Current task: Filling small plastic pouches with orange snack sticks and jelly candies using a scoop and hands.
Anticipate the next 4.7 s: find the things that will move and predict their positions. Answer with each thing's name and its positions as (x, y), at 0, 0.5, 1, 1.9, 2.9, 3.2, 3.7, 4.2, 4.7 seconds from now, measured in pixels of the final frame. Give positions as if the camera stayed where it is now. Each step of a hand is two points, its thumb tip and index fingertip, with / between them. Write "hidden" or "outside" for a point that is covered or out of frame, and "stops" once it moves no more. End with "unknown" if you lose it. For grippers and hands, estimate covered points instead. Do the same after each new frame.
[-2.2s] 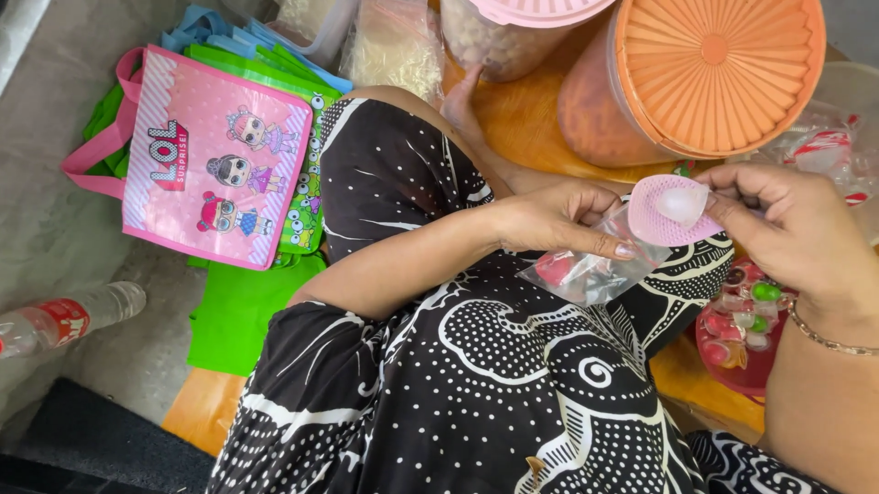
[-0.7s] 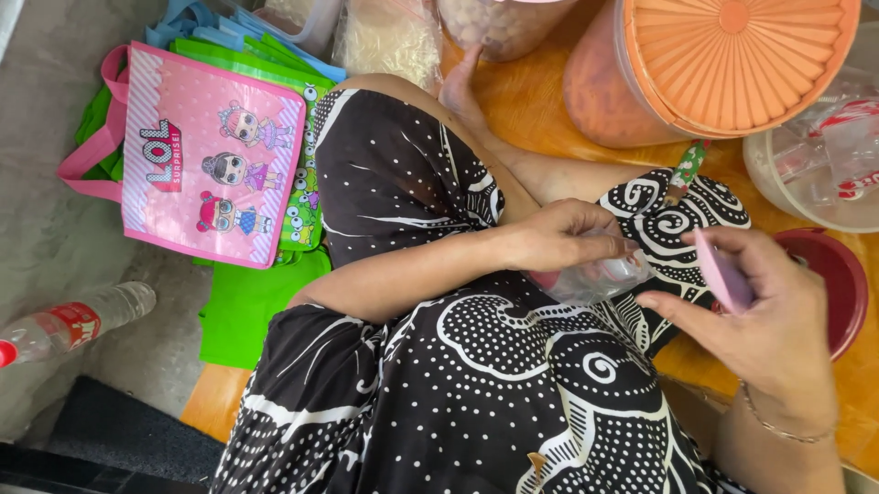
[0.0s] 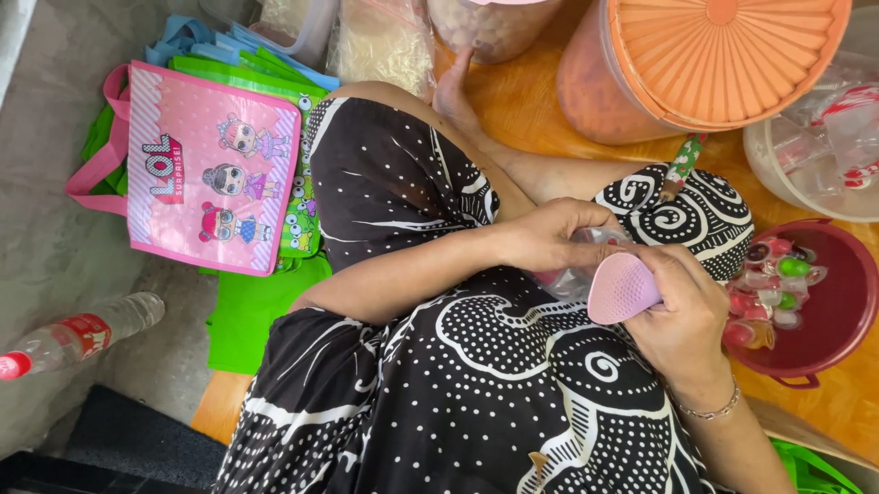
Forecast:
pink plastic scoop: (622, 288) (621, 301) (613, 323) (841, 285) (813, 290) (813, 294) (767, 269) (681, 236) (641, 235)
small clear zip pouch with jellies: (577, 269) (587, 266) (610, 267) (639, 219) (646, 209) (670, 239) (673, 281) (602, 287) (560, 270)
green jelly cup: (793, 266) (793, 266) (793, 266) (793, 266) (822, 275) (809, 287) (773, 281) (699, 244) (658, 247)
left hand: (615, 260)/(625, 251) (613, 252)/(623, 248) (619, 262)/(626, 252) (634, 240)/(649, 215) (647, 229)/(659, 198) (666, 265)/(688, 240) (668, 303)/(702, 278) (611, 288)/(646, 280) (582, 297)/(557, 256)
right hand: (612, 271)/(631, 251) (613, 275)/(630, 278) (605, 289)/(623, 292) (861, 312)/(861, 299) (817, 312)/(823, 302) (836, 320)/(833, 301) (812, 290)/(788, 251) (733, 247)/(701, 208) (696, 243)/(660, 209)

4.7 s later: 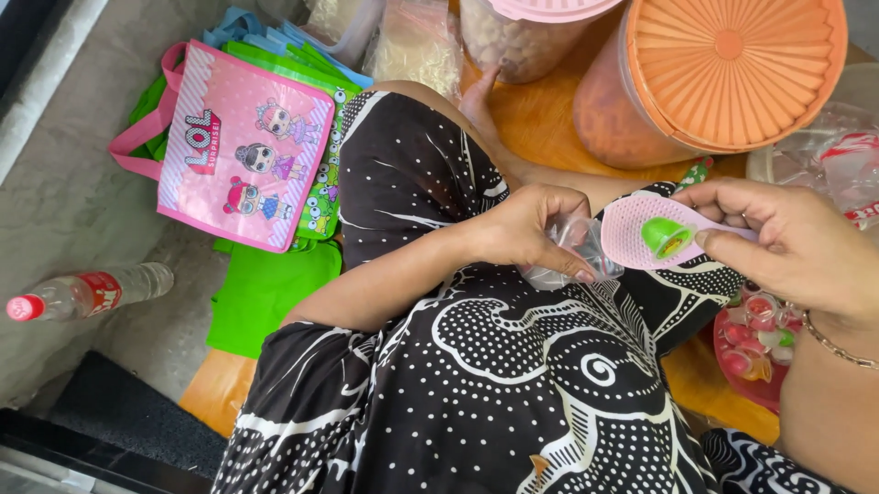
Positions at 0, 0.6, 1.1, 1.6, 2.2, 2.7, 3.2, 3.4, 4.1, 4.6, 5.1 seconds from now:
pink plastic scoop: (648, 231) (588, 189) (600, 240) (846, 230) outside (829, 323) (769, 327) (771, 311) stops
small clear zip pouch with jellies: (571, 254) (550, 234) (545, 228) (569, 221) (573, 197) (581, 186) (601, 160) (615, 140) (657, 117) (632, 119) (585, 137)
green jelly cup: (665, 237) (564, 200) (563, 216) (562, 232) (572, 206) (587, 192) (596, 157) (613, 135) (663, 88) (634, 83) (579, 103)
left hand: (590, 280)/(569, 241) (577, 249)/(594, 211) (569, 210)/(585, 218) (572, 213)/(597, 201) (575, 181)/(603, 175) (587, 170)/(611, 169) (600, 138)/(631, 144) (618, 123)/(646, 130) (652, 99)/(664, 97) (635, 99)/(642, 101) (591, 114)/(597, 110)
right hand: (700, 242)/(668, 210) (651, 200)/(628, 171) (561, 232)/(576, 219) (775, 213)/(831, 209) outside (817, 361)/(830, 345) (807, 295)/(819, 304) (773, 221)/(797, 198) (692, 126)/(698, 119) (672, 115)/(680, 111) (610, 126)/(622, 113)

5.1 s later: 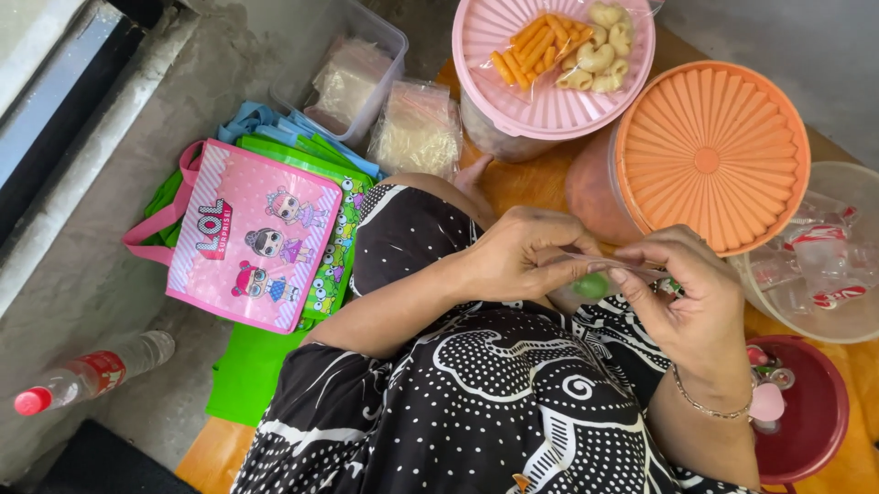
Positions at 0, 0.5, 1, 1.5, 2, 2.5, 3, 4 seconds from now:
small clear zip pouch with jellies: (591, 281) (570, 270) (551, 257) (544, 264) (539, 257) (535, 262) (556, 256) (562, 295)
green jelly cup: (591, 285) (571, 274) (557, 269) (541, 281) (537, 275) (533, 270) (549, 268) (566, 308)
left hand: (598, 271)/(602, 262) (564, 262)/(563, 257) (552, 294)/(578, 205) (549, 281)/(550, 257) (547, 273)/(523, 258) (545, 248)/(544, 247) (550, 227)/(541, 238) (576, 300)/(563, 301)
right hand: (613, 269)/(624, 258) (593, 261)/(599, 264) (574, 261)/(580, 256) (554, 234)/(563, 239) (554, 235)/(561, 241) (549, 251)/(557, 254) (596, 270)/(597, 279) (592, 303)/(605, 316)

